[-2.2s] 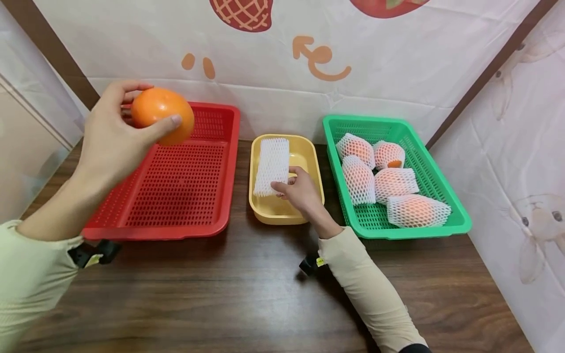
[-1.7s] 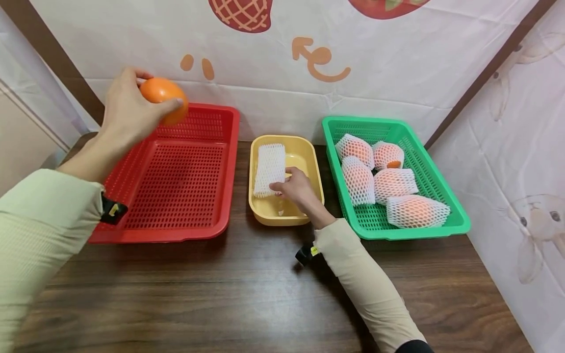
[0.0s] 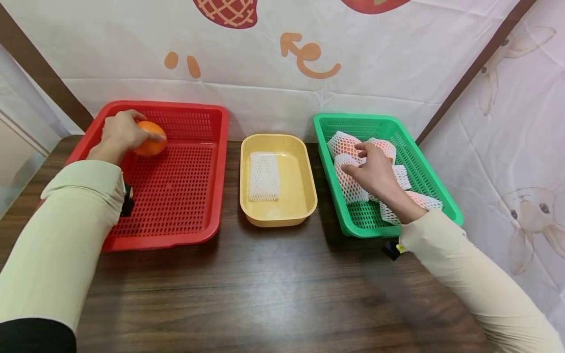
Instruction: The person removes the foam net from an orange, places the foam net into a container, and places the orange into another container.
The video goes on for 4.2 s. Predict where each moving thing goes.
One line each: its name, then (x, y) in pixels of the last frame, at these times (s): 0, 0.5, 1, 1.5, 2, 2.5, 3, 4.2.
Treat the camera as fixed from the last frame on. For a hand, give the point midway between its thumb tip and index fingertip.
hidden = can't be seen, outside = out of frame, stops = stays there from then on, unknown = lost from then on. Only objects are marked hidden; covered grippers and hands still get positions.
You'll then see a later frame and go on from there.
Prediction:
orange: (149, 138) (147, 144) (137, 140) stops
orange: (349, 176) (347, 172) (345, 171) (349, 171) (364, 158) (330, 179) (282, 223) (275, 257)
white foam net: (350, 179) (349, 177) (346, 174) (349, 174) (364, 161) (329, 181) (282, 225) (275, 257)
left hand: (141, 127) (142, 135) (151, 111) (196, 96) (228, 152) (255, 200) (258, 210) (262, 247)
right hand: (338, 155) (338, 166) (338, 172) (339, 170) (353, 157) (319, 181) (280, 222) (266, 251)

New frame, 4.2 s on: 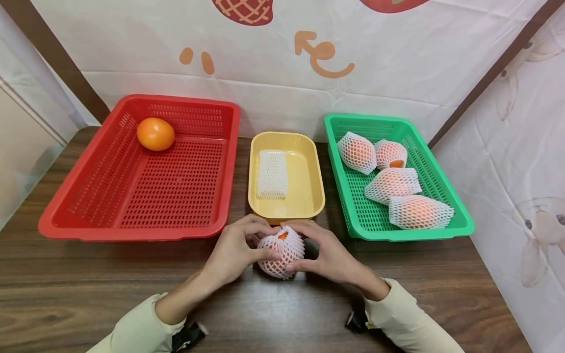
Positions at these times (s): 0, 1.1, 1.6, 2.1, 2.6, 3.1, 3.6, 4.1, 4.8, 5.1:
orange: (282, 253) (284, 260) (278, 264) (280, 262) (277, 262) (275, 263) (280, 264) (276, 267) (281, 266) (273, 266)
left hand: (270, 243) (274, 250) (265, 244) (274, 245) (264, 240) (264, 240) (264, 242) (259, 242) (261, 244) (256, 240)

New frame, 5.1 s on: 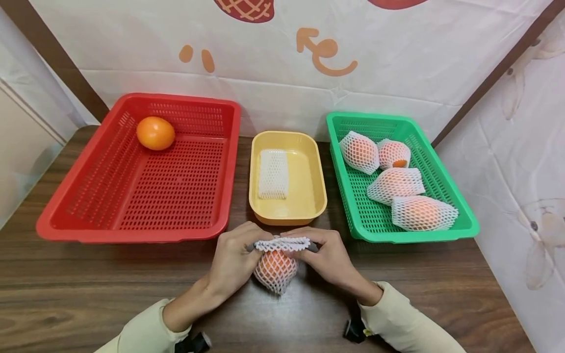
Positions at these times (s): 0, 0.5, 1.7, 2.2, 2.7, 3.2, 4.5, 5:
orange: (275, 268) (289, 262) (291, 263) (282, 266) (282, 268) (289, 270) (283, 271) (287, 275)
white foam net: (276, 262) (289, 255) (291, 257) (284, 260) stops
left hand: (258, 241) (274, 242) (276, 243) (261, 239) (272, 242) (279, 249) (272, 240) (272, 248)
right hand: (275, 244) (286, 234) (286, 235) (274, 236) (279, 244) (281, 242) (281, 244) (276, 243)

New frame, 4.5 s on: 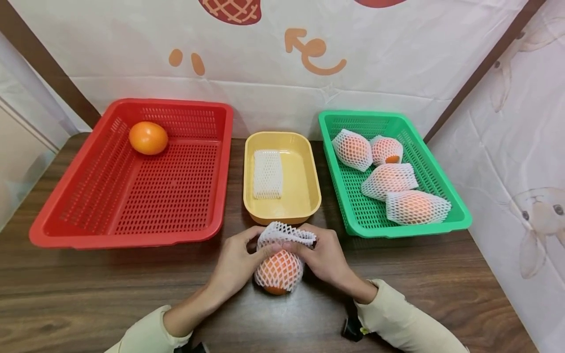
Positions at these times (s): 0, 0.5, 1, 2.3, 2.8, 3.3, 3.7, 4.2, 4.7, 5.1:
white foam net: (282, 256) (283, 260) (275, 259) (280, 258) (285, 252) (280, 246) (283, 243) (284, 242) (280, 237) (284, 234)
left hand: (268, 240) (268, 248) (257, 243) (262, 243) (268, 244) (262, 242) (267, 239) (270, 243) (264, 239) (271, 240)

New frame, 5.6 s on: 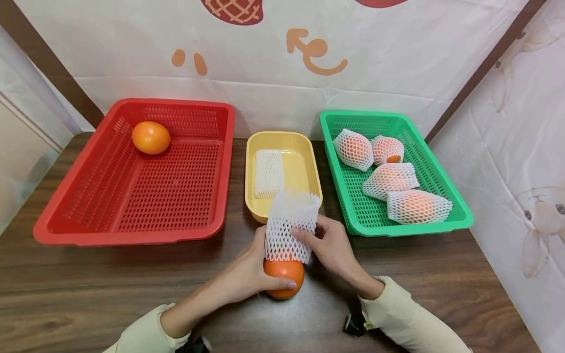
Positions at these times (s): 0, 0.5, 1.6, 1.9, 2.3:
orange: (283, 277) (279, 275) (213, 150) (198, 120) (187, 106)
white foam net: (290, 227) (298, 205) (288, 164) stops
left hand: (275, 252) (274, 265) (203, 143) (188, 111) (176, 92)
right hand: (282, 226) (296, 199) (286, 158) stops

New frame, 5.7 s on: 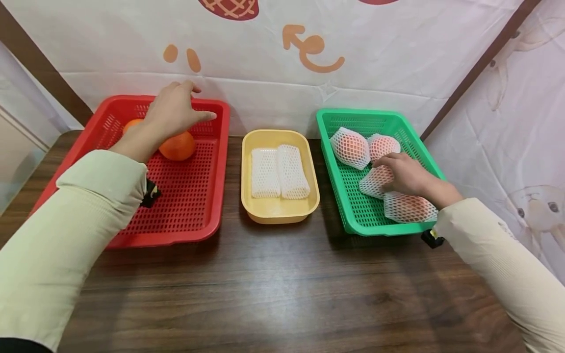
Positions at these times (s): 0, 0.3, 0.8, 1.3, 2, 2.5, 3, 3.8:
orange in white foam net: (381, 180) (382, 182) (380, 174) (381, 158) (333, 190) (289, 235) (274, 257) (278, 259)
left hand: (195, 102) (213, 104) (228, 115) (259, 138) (282, 190) (273, 226) (265, 247) (267, 252)
right hand: (365, 177) (365, 180) (366, 171) (366, 153) (327, 189) (288, 228) (271, 249) (278, 252)

